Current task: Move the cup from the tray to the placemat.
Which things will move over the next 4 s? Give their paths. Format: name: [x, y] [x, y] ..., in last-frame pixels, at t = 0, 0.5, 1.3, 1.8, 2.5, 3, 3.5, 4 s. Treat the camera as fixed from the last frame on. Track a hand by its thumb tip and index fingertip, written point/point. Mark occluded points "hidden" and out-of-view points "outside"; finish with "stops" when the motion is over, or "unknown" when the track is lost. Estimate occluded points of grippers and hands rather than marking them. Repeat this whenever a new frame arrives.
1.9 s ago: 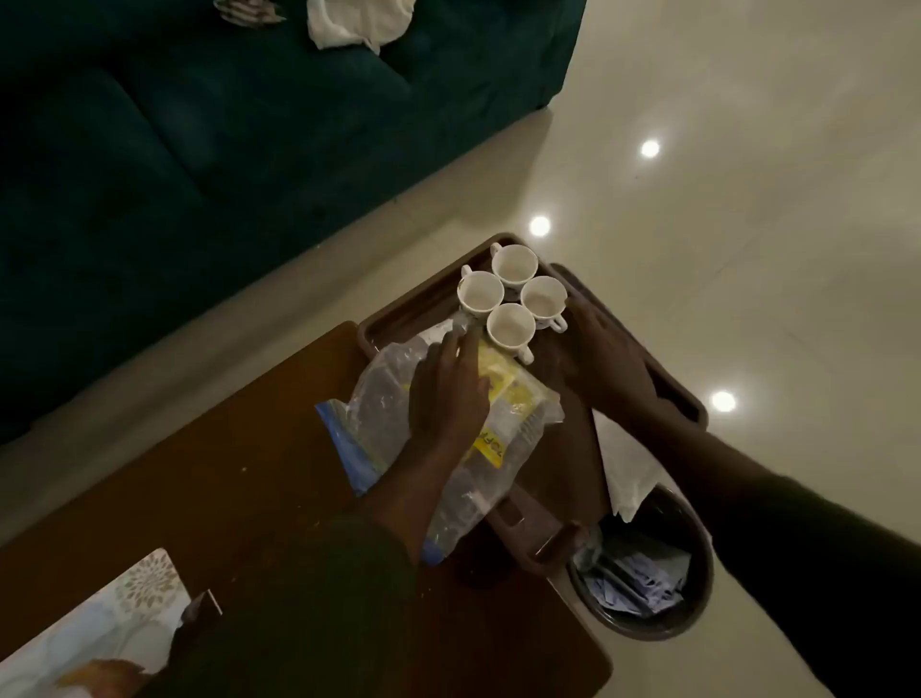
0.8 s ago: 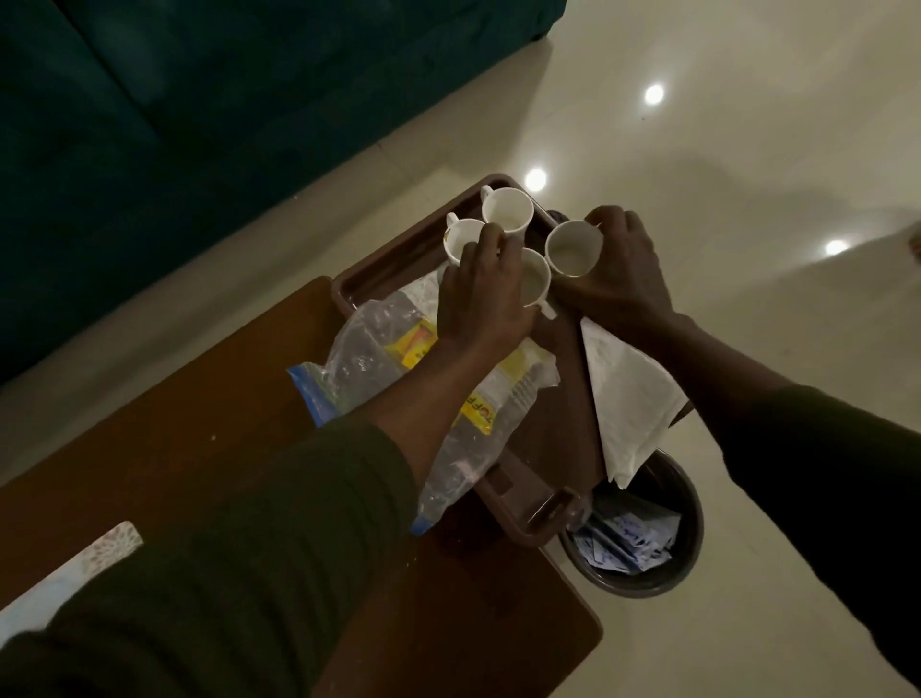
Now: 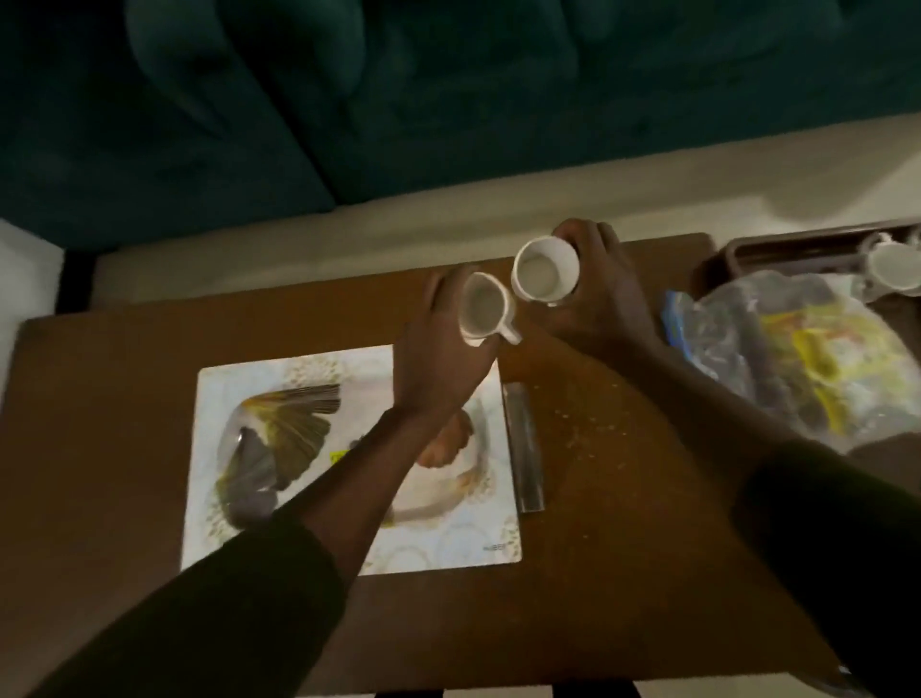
small white cup: [485, 307] [312, 429] [303, 424] [319, 420] [327, 409] stops
small white cup: [545, 271] [371, 415] [361, 419] [359, 414] [363, 409] stops
left hand: [505, 330]/[478, 273] [321, 445]/[312, 395] [330, 446]/[288, 403] [332, 445]/[307, 402] [339, 435]/[309, 386] [310, 387]/[269, 344] [545, 303]/[517, 253] [841, 321]/[823, 261]
right hand: [516, 305]/[553, 247] [375, 449]/[369, 389] [366, 437]/[348, 391] [343, 438]/[365, 391] [350, 430]/[365, 380] [365, 392]/[397, 326] [617, 317]/[630, 275] outside

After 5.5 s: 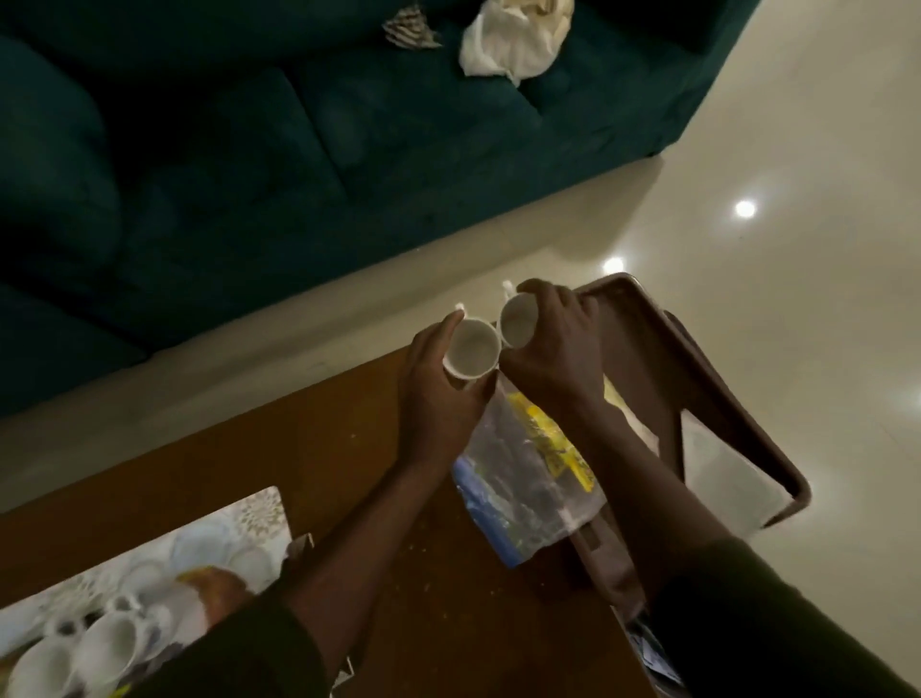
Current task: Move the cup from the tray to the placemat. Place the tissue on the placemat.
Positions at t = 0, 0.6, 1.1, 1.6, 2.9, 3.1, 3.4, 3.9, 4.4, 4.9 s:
small white cup: [471, 348] [56, 627] outside outside outside outside outside stops
small white cup: [520, 319] [119, 551] outside outside outside outside outside outside stops
left hand: [499, 368]/[461, 309] [86, 646]/[15, 594] outside outside outside outside outside outside [68, 676]/[40, 638] [384, 491]/[368, 443]
right hand: [500, 346]/[518, 298] [103, 610]/[99, 523] outside/[129, 688] outside/[122, 668] outside outside outside outside [185, 592]/[178, 582] [501, 489]/[506, 465]

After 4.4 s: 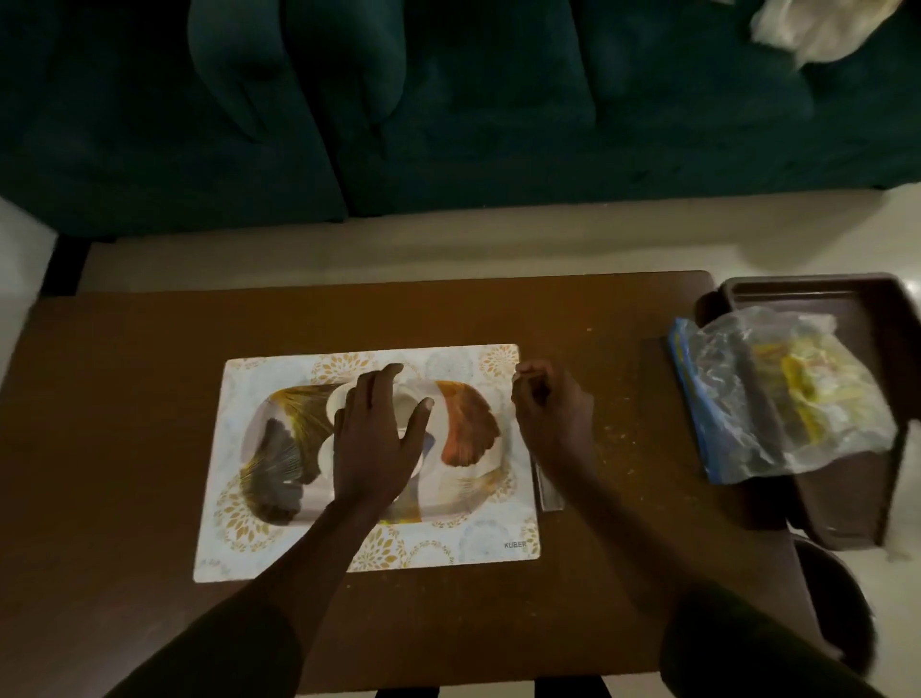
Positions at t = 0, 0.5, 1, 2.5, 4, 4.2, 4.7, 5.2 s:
folded white tissue: [907, 496] [907, 496] [907, 496] [790, 377] [559, 438] [559, 445] [563, 451] [579, 454]
left hand: [425, 403]/[399, 371] [693, 364]/[684, 323] [876, 430]/[898, 411] [804, 415]/[782, 407] [529, 427]/[545, 416] [522, 413]/[539, 407] [533, 410]/[547, 406] [541, 394]/[559, 389]
right hand: [522, 378]/[516, 368] [787, 403]/[789, 387] outside [820, 381]/[825, 376] [556, 457]/[563, 424] [560, 457]/[567, 433] [567, 454]/[571, 425] [597, 418]/[608, 412]

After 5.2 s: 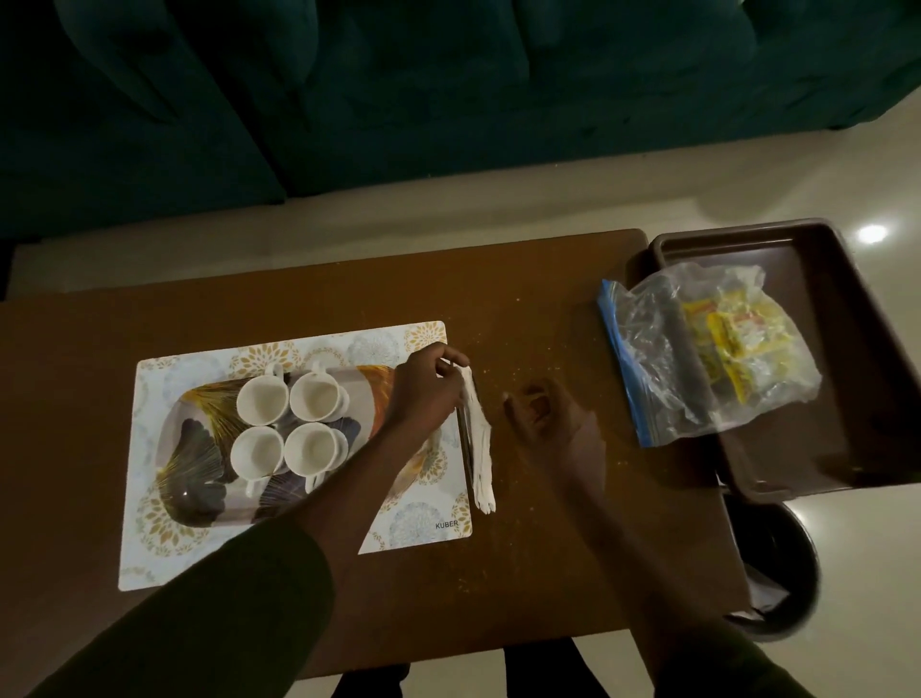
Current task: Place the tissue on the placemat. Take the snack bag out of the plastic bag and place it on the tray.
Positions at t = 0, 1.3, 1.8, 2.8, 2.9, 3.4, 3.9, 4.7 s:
folded white tissue: [478, 435] [490, 468] stops
clear zip bag with blue seal: [708, 353] [694, 341] [717, 302] [692, 343] [688, 345] [653, 328] [610, 279] [613, 293]
yellow Zoff snack packet: [744, 338] [744, 338] [716, 317] [642, 380] [640, 383] [641, 339] [798, 256] [767, 376]
left hand: [450, 374]/[468, 367] [670, 357]/[676, 354] [729, 251]/[702, 236] [656, 343]/[700, 268] [655, 348]/[700, 272] [633, 324]/[654, 246] [596, 272]/[606, 181] [612, 281]/[639, 200]
right hand: [501, 395]/[518, 387] [716, 359]/[727, 346] [835, 274]/[824, 267] [648, 333]/[661, 335] [619, 341]/[639, 341] [670, 309]/[670, 306] [861, 225]/[850, 213] [769, 345]/[752, 324]

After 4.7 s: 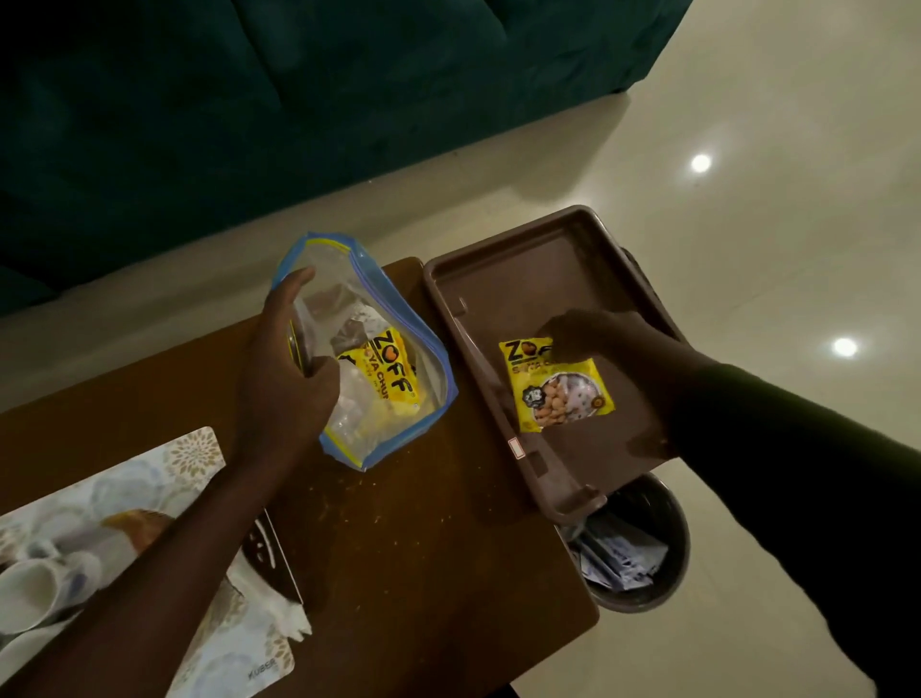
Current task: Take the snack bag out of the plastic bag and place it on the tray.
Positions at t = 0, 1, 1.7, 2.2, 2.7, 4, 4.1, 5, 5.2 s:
clear zip bag with blue seal: [367, 353] [401, 348] [380, 387] [341, 409] [352, 393] [429, 372] [429, 369] [398, 371] [412, 344]
yellow Zoff snack packet: [555, 383] [533, 407] stops
yellow Zoff snack packet: [377, 371] [401, 379] [378, 418] [359, 422] [337, 390] [599, 375] [609, 375] stops
left hand: [322, 364]/[310, 272] [363, 346]/[363, 265] [326, 384]/[336, 297] [308, 395]/[301, 302] [317, 362]/[285, 289] [394, 366]/[394, 291] [395, 362]/[396, 289] [359, 344]/[341, 265] [357, 321]/[326, 257]
right hand: [547, 353]/[536, 331] [539, 299]/[521, 281] [355, 396]/[380, 379] [370, 416]/[375, 406] [320, 328]/[327, 311] unknown

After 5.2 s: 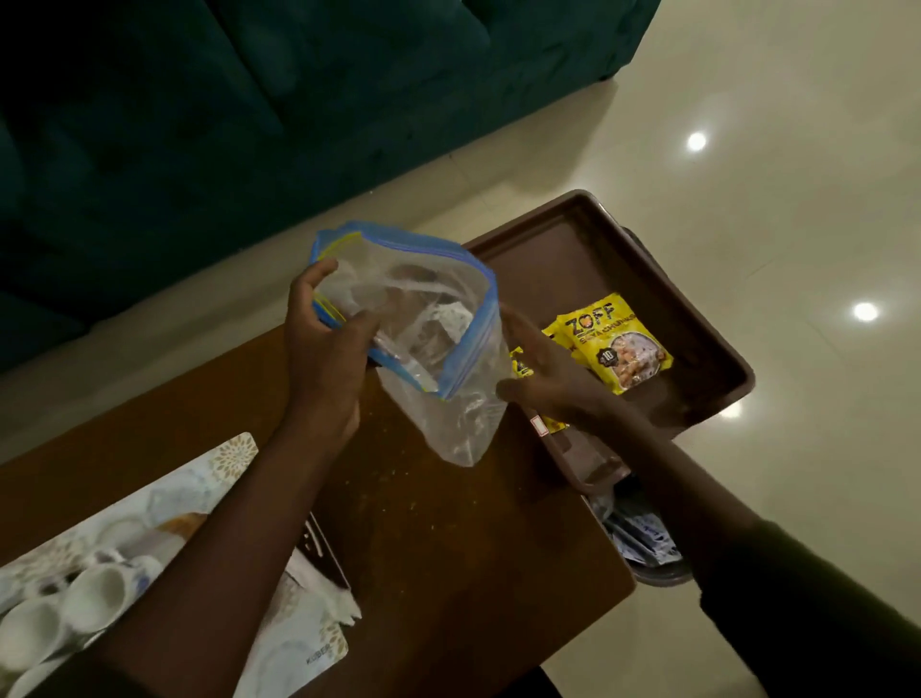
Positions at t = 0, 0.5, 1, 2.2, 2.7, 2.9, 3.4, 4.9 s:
clear zip bag with blue seal: [424, 334] [390, 381] [384, 411] [399, 366] [399, 462] [403, 434] [430, 441] [653, 492]
left hand: [372, 316]/[337, 259] [238, 311]/[180, 257] [274, 437]/[308, 364] [319, 405]/[207, 309] [357, 467]/[358, 377] [356, 400]/[332, 364] [370, 384]/[358, 401] [616, 433]/[620, 443]
right hand: [498, 390]/[476, 310] [442, 371]/[426, 346] [419, 361]/[396, 338] [484, 365]/[533, 326] [453, 465]/[473, 367] [511, 408]/[520, 382] [463, 434]/[498, 383] [675, 496]/[719, 493]

